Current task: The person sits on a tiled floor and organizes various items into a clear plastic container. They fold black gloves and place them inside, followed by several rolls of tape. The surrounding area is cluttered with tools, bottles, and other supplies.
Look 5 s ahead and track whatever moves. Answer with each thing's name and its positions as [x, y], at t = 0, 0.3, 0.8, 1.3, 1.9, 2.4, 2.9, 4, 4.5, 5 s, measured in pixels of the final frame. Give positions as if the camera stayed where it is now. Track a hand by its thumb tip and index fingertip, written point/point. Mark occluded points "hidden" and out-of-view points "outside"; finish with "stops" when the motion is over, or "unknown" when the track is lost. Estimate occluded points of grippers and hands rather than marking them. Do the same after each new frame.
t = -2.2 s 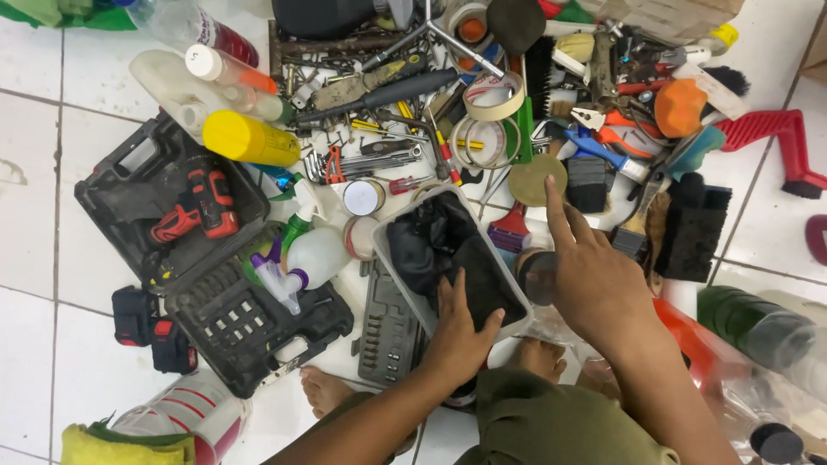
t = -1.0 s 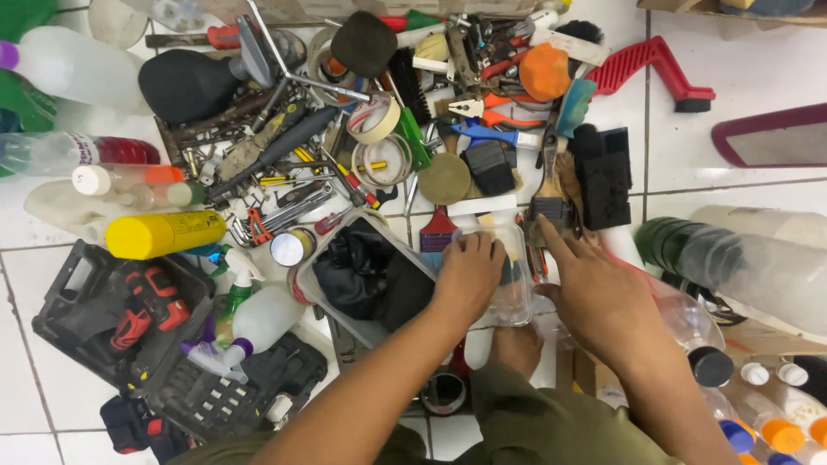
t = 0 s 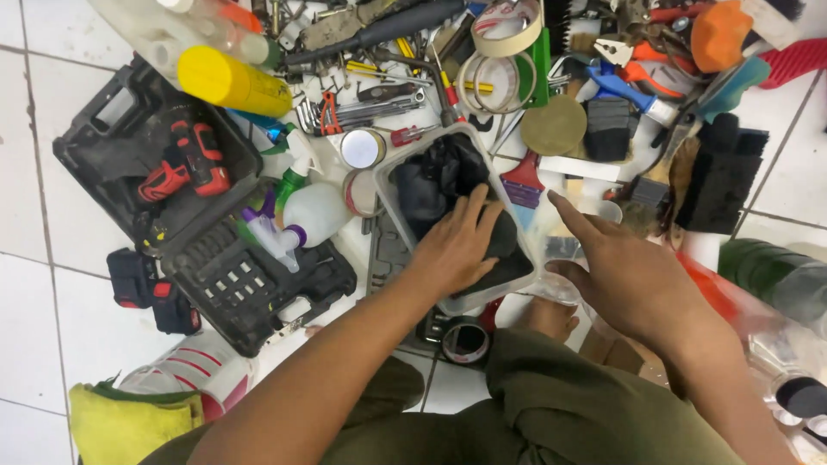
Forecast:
clear rectangular plastic container: [455, 217] [455, 217] [455, 217] [455, 217] [459, 211] [455, 191] [467, 210] [430, 210] [455, 213] [460, 216]
round black and tan sponge pads: [494, 230] [474, 241] [485, 240] [501, 239] [559, 252] [561, 245] hidden hidden hidden [541, 251]
left hand: [492, 260]/[498, 205] [466, 282]/[470, 217] [466, 282]/[501, 226] [528, 287]/[503, 202] [493, 252]/[532, 220] [473, 181]/[475, 171] [422, 194]/[403, 186] [420, 322]/[416, 281] [451, 325]/[459, 273] [459, 288]/[464, 270]
right hand: [552, 266]/[550, 190] [556, 271]/[557, 196] [551, 278]/[551, 204] [535, 295]/[553, 213] [584, 282]/[596, 249] [590, 235]/[603, 193] [517, 200]/[536, 147] [391, 313]/[323, 250] [444, 322]/[416, 209] [504, 200]/[445, 106]

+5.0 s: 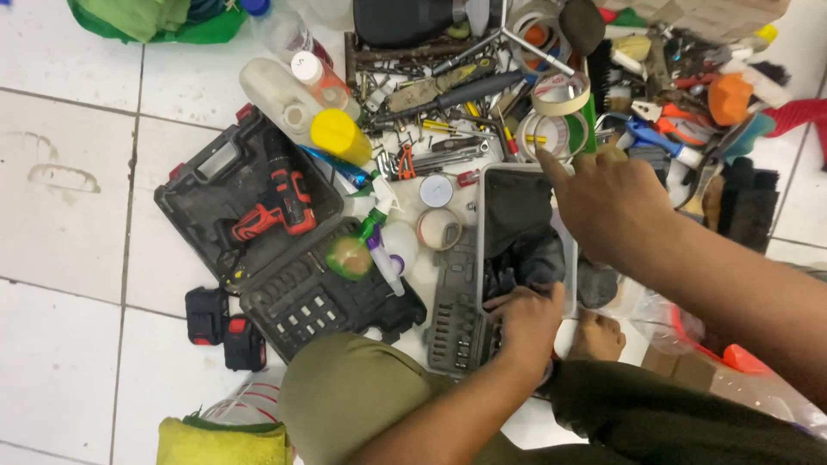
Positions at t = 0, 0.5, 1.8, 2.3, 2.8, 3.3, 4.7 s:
clear rectangular plastic container: [527, 242] [492, 297] [500, 295] [498, 302] [495, 303] [498, 304] [518, 302]
stack of cream, white and green tape rolls: [556, 116] [556, 116] [556, 120] [576, 91] [559, 106] [589, 165] [564, 198]
thin beige tape roll: hidden [563, 215] [563, 215] [563, 215] [563, 215] [563, 215] [540, 191]
left hand: [531, 306]/[534, 290] [494, 364]/[496, 345] [539, 335]/[530, 311] [538, 346]/[528, 320] [526, 345]/[518, 316] [543, 369]/[525, 318] [545, 191]/[545, 188]
right hand: [595, 218]/[542, 146] [540, 204]/[518, 184] [557, 160]/[547, 150] [565, 114]/[581, 119] [553, 138]/[559, 136] [571, 196]/[581, 173] [563, 182]/[567, 185]

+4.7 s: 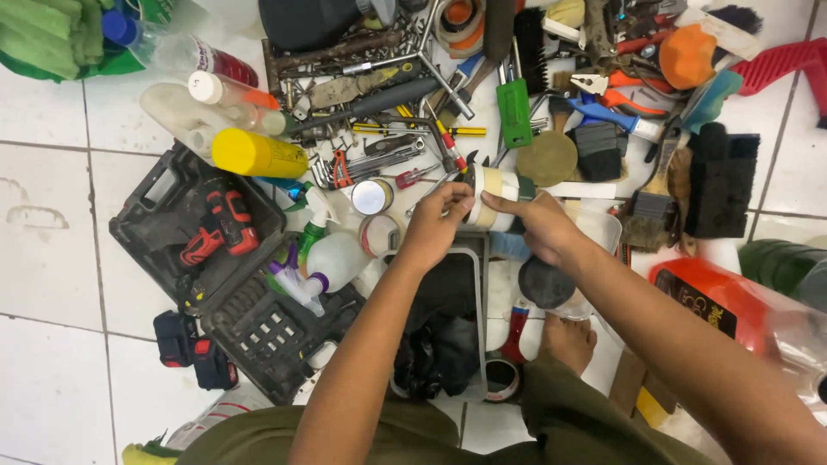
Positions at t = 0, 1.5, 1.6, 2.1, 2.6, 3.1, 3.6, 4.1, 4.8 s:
clear rectangular plastic container: [439, 323] [430, 332] [431, 333] [428, 332] [429, 350] [417, 345] stops
black folded cloth: [446, 284] [446, 284] [439, 293] [437, 301] [438, 321] [429, 311] [459, 213] [605, 124] [620, 133]
left hand: [469, 198]/[472, 193] [397, 317]/[407, 305] [411, 299]/[423, 274] [426, 287]/[425, 272] [418, 316]/[440, 276] [398, 341]/[428, 285] [442, 234]/[407, 152] [471, 209]/[477, 180] [455, 224]/[463, 218]
right hand: [468, 192]/[492, 188] [486, 240]/[491, 205] [477, 249]/[477, 221] [471, 307]/[458, 293] [457, 312]/[458, 304] [456, 364]/[450, 302] [459, 246]/[453, 204] [613, 142]/[632, 118] [560, 160]/[597, 90]

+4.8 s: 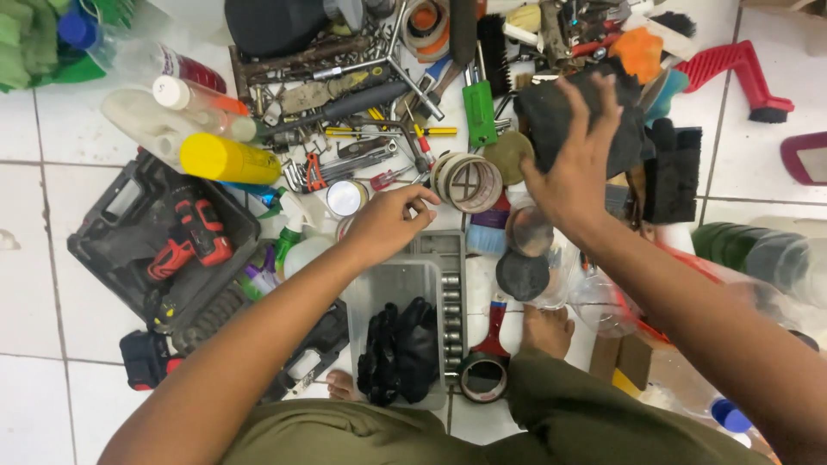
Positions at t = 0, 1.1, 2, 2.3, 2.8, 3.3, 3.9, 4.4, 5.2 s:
stack of cream, white and green tape rolls: [467, 182] [460, 189] [454, 200] [457, 197] [456, 192] [401, 244] [357, 319] [384, 317] [386, 304]
left hand: [432, 213]/[439, 209] [446, 182]/[449, 161] [442, 199]/[436, 173] [454, 209]/[432, 174] [449, 214]/[428, 169] [386, 286]/[358, 213] [330, 327]/[333, 277] [378, 317]/[368, 280] [347, 286]/[340, 269]
right hand: [529, 149]/[558, 81] [597, 170]/[623, 123] [549, 209]/[539, 189] [480, 201]/[482, 168] [470, 184]/[459, 156] [401, 240]/[384, 191] [361, 341]/[345, 255] [368, 357]/[366, 251] [368, 346]/[392, 253]

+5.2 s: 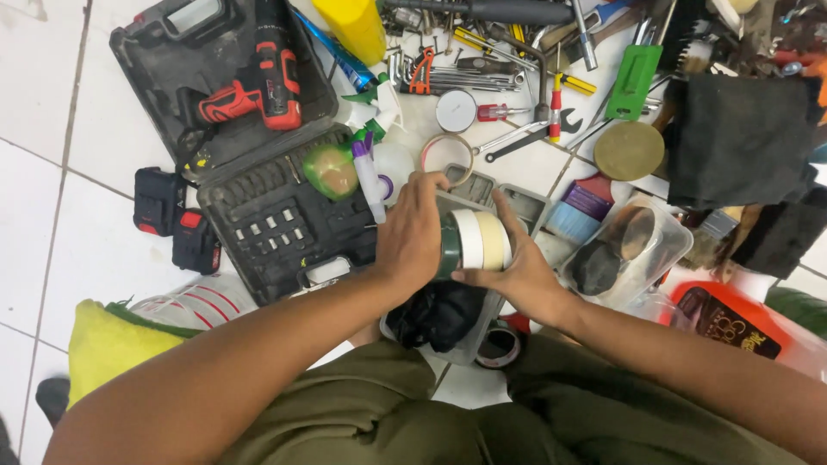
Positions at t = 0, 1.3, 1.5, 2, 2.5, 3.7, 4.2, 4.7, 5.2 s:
clear rectangular plastic container: [450, 287] [450, 287] [450, 287] [489, 274] [471, 283] [476, 282] [480, 257] [477, 256] [466, 257]
stack of cream, white and green tape rolls: [473, 243] [517, 226] [525, 230] [527, 244] [513, 260] [508, 248] [513, 224] [511, 219] [484, 215]
left hand: [442, 208]/[446, 188] [543, 254]/[515, 227] [544, 246]/[523, 228] [541, 267]/[520, 259] [529, 284]/[510, 274] [532, 276]/[508, 261] [540, 228]/[506, 231] [532, 201]/[501, 209] [525, 211]/[464, 205]
right hand: [445, 279]/[493, 193] [533, 264]/[548, 204] [564, 243]/[582, 193] [553, 253]/[550, 233] [532, 243]/[535, 238] [535, 245]/[538, 238] [559, 243]/[551, 260] [544, 254]/[566, 211] [535, 235]/[551, 224]

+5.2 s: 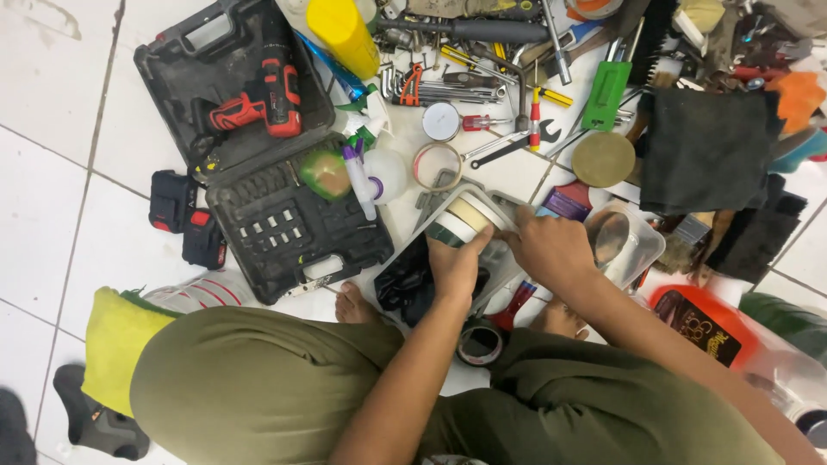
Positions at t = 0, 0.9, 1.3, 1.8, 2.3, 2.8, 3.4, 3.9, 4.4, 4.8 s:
clear rectangular plastic container: [446, 258] [460, 249] [510, 202] [536, 190] [539, 191] [533, 194] [540, 191] [538, 196] [525, 214] [534, 204]
stack of cream, white and green tape rolls: [463, 220] [485, 217] [544, 173] [569, 165] [573, 169] [571, 171] [576, 166] [573, 171] [557, 187] [570, 181]
gray duct tape roll: hidden outside outside outside outside outside [568, 13] [555, 30] [551, 33] [574, 23]
left hand: [497, 215]/[446, 211] [513, 195]/[456, 214] [592, 174]/[554, 161] [614, 135]/[552, 149] [567, 136]/[565, 146] [581, 165]/[573, 161] [587, 152]/[572, 144] [603, 143]/[566, 147] [577, 164]/[509, 178] [586, 180]/[575, 165]
right hand: [511, 239]/[527, 229] [520, 225]/[534, 221] [576, 193]/[594, 201] [594, 181]/[614, 195] [614, 154]/[634, 137] outside [585, 20]/outside [577, 38]/[588, 3] [579, 34]/outside [605, 37]/outside

